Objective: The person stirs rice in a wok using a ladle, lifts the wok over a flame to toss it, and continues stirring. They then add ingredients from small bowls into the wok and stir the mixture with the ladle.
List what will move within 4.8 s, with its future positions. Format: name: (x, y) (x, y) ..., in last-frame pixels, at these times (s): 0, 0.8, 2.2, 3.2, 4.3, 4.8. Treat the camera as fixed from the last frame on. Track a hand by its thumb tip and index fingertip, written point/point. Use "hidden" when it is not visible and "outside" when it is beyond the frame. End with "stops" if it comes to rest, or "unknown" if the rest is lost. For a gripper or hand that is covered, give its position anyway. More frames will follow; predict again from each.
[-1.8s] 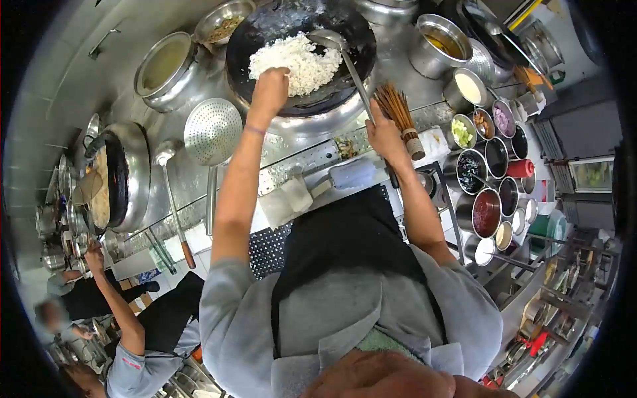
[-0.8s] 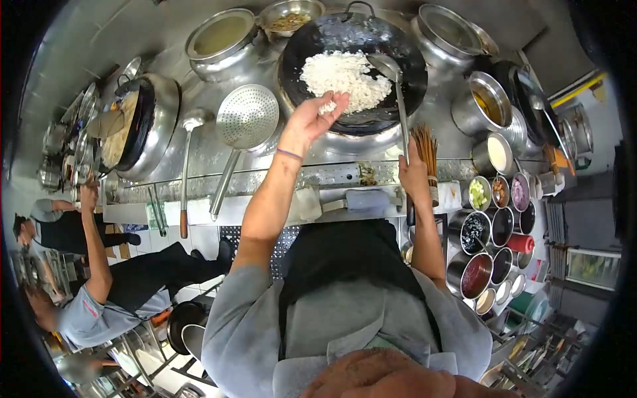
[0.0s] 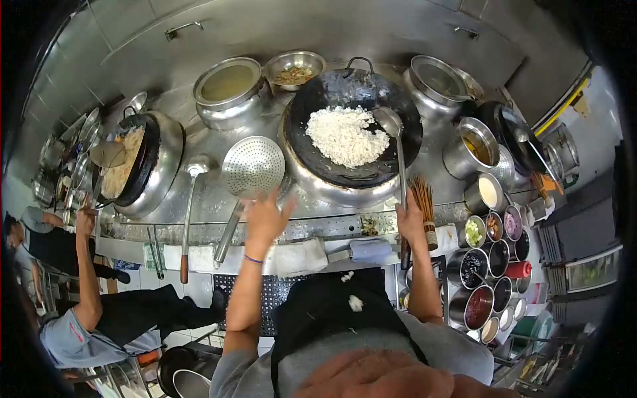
black wok with rice: (352, 127) (353, 133) (353, 145) (355, 128) stops
long steel ladle with wooden grip: (401, 161) (418, 170) (407, 190) (376, 155) (383, 139) (373, 139)
left hand: (282, 192)/(290, 182) (381, 174)/(371, 180) (360, 194)/(352, 200) (351, 191)/(354, 176) stops
right hand: (399, 206)/(408, 189) (450, 222)/(447, 196) (448, 233)/(443, 210) (389, 166)/(390, 168) (381, 163)/(382, 166) (376, 156)/(377, 162)

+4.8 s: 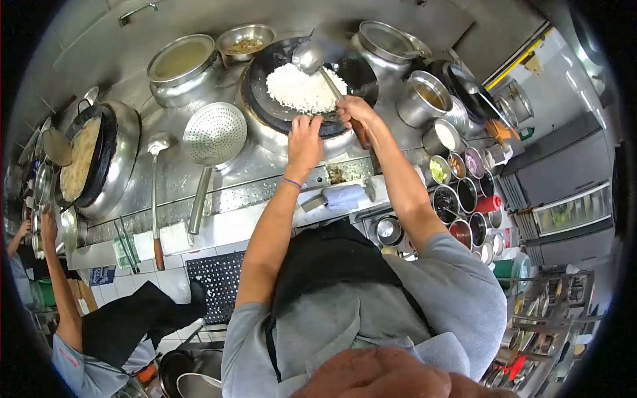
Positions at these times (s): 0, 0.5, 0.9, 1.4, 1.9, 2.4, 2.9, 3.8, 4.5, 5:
long steel ladle with wooden grip: (332, 88) (369, 101) (363, 99) (366, 110) (344, 95) (344, 106) (343, 105) (367, 119) (360, 116) (396, 117)
left hand: (315, 139)/(321, 118) (316, 140)/(321, 119) (315, 141)/(320, 119) (316, 140)/(321, 118) (316, 141)/(319, 118) (319, 140)/(321, 119) (328, 133)/(324, 120) (338, 124)/(326, 135) (339, 129)/(329, 140) (338, 120)/(327, 128)
right hand: (337, 103)/(338, 108) (373, 129)/(374, 122) (371, 126)/(372, 116) (374, 135)/(376, 125) (351, 119)/(353, 103) (375, 138)/(367, 118) (375, 135)/(364, 113) (405, 152)/(393, 128) (399, 150)/(389, 128) (441, 163)/(434, 141)

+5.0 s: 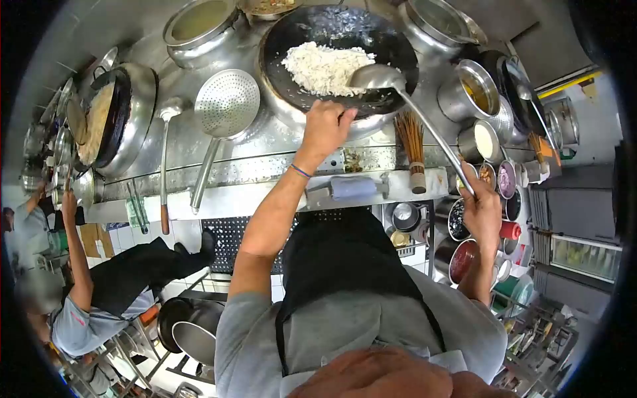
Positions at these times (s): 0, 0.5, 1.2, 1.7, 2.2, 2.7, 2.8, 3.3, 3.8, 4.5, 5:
black wok with rice: (340, 62) (360, 56) (356, 50) (349, 55) (342, 58) (344, 58) (345, 59) (350, 75) (351, 67) (348, 60) (342, 56)
long steel ladle with wooden grip: (426, 121) (403, 90) (454, 44) (450, 66) (365, 88) (368, 66) (358, 71) (395, 87) (413, 109) (382, 87) (426, 76)
left hand: (355, 112)/(341, 119) (366, 109)/(355, 116) (367, 109)/(355, 117) (366, 108)/(355, 116) (366, 113)/(355, 118) (363, 111)/(355, 114) (366, 111)/(355, 115) (392, 132)/(378, 143) (384, 109)/(374, 121) (365, 125)/(358, 133) (361, 105)/(352, 115)
right hand: (465, 191)/(464, 164) (416, 151)/(421, 130) (451, 40)/(450, 45) (460, 91)/(453, 80) (391, 113)/(379, 104) (372, 86)/(374, 67) (376, 99)/(372, 77) (434, 129)/(425, 104) (463, 147)/(450, 125) (417, 131)/(412, 108) (441, 122)/(427, 100)

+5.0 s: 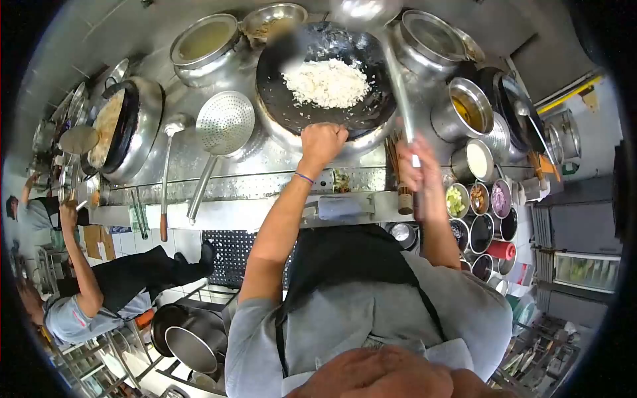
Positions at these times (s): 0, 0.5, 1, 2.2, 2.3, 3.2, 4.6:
long steel ladle with wooden grip: (401, 98) (353, 118) (361, 116) (383, 135) (380, 117) (395, 101) (360, 109)
left hand: (344, 128)/(336, 137) (344, 128)/(336, 136) (343, 129)/(336, 136) (346, 129)/(339, 136) (360, 144)/(352, 152) (345, 151)/(337, 160) (344, 127)/(337, 134)
right hand: (415, 143)/(404, 121) (374, 145)/(366, 140) (378, 159)/(375, 158) (415, 169)/(407, 143) (414, 161)/(406, 135) (429, 161)/(429, 138) (360, 128)/(355, 127)

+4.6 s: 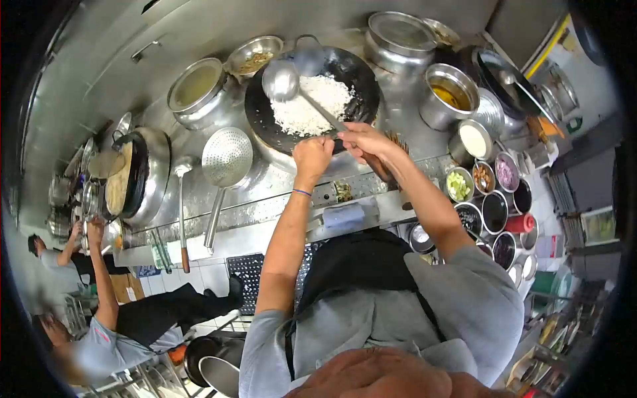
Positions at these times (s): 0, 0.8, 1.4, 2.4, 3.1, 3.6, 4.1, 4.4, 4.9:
black wok with rice: (312, 99) (314, 101) (308, 106) (313, 102) (324, 106) (308, 114) (307, 109) stops
long steel ladle with wooden grip: (326, 115) (394, 116) (364, 130) (339, 123) (386, 129) stops
left hand: (329, 138)/(325, 146) (331, 139)/(325, 148) (332, 148)/(327, 158) (332, 138)/(326, 146) (340, 163)/(328, 167) (319, 174)/(307, 188) (312, 165)/(299, 180) stops
right hand: (340, 135)/(336, 135) (446, 163)/(429, 137) (408, 162)/(397, 141) (366, 150)/(360, 137) (368, 236)/(363, 236) (382, 203)/(391, 203) (386, 207)/(393, 207) (389, 208)/(395, 208) (395, 210)/(399, 211)

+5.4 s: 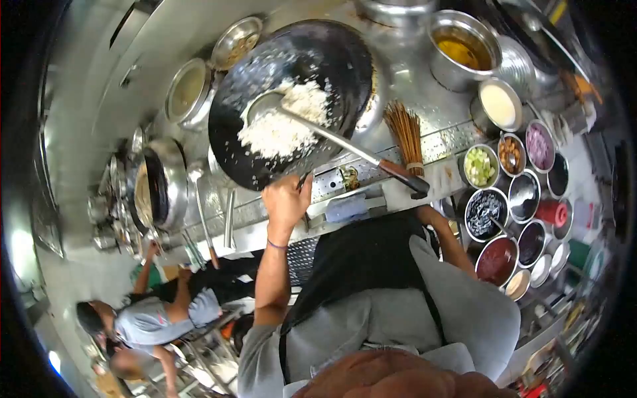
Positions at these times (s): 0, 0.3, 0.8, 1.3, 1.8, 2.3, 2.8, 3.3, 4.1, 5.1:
black wok with rice: (283, 111) (279, 101) (274, 109) (268, 133) (257, 150) (248, 139) (261, 131) (255, 124) (255, 125) (236, 159)
long steel ladle with wooden grip: (336, 139) (336, 139) (299, 99) (305, 130) (326, 170) (324, 173) (286, 130) (271, 142) (268, 117) (297, 174)
left hand: (311, 176)/(298, 190) (314, 152)/(304, 159) (303, 138)/(304, 149) (319, 177)/(319, 187) (297, 167)/(297, 175) (286, 170)/(289, 176) (299, 179)/(302, 185) (287, 148)/(286, 157) (288, 149)/(291, 157) (269, 179)/(274, 185)
right hand: (414, 208)/(418, 206) (391, 204)/(377, 192) (334, 113)/(332, 95) (380, 149)/(365, 125) (421, 195)/(403, 167) (426, 208)/(406, 180) (358, 168)/(355, 134) (311, 134)/(314, 136) (305, 119)/(304, 108) (388, 202)/(369, 171)

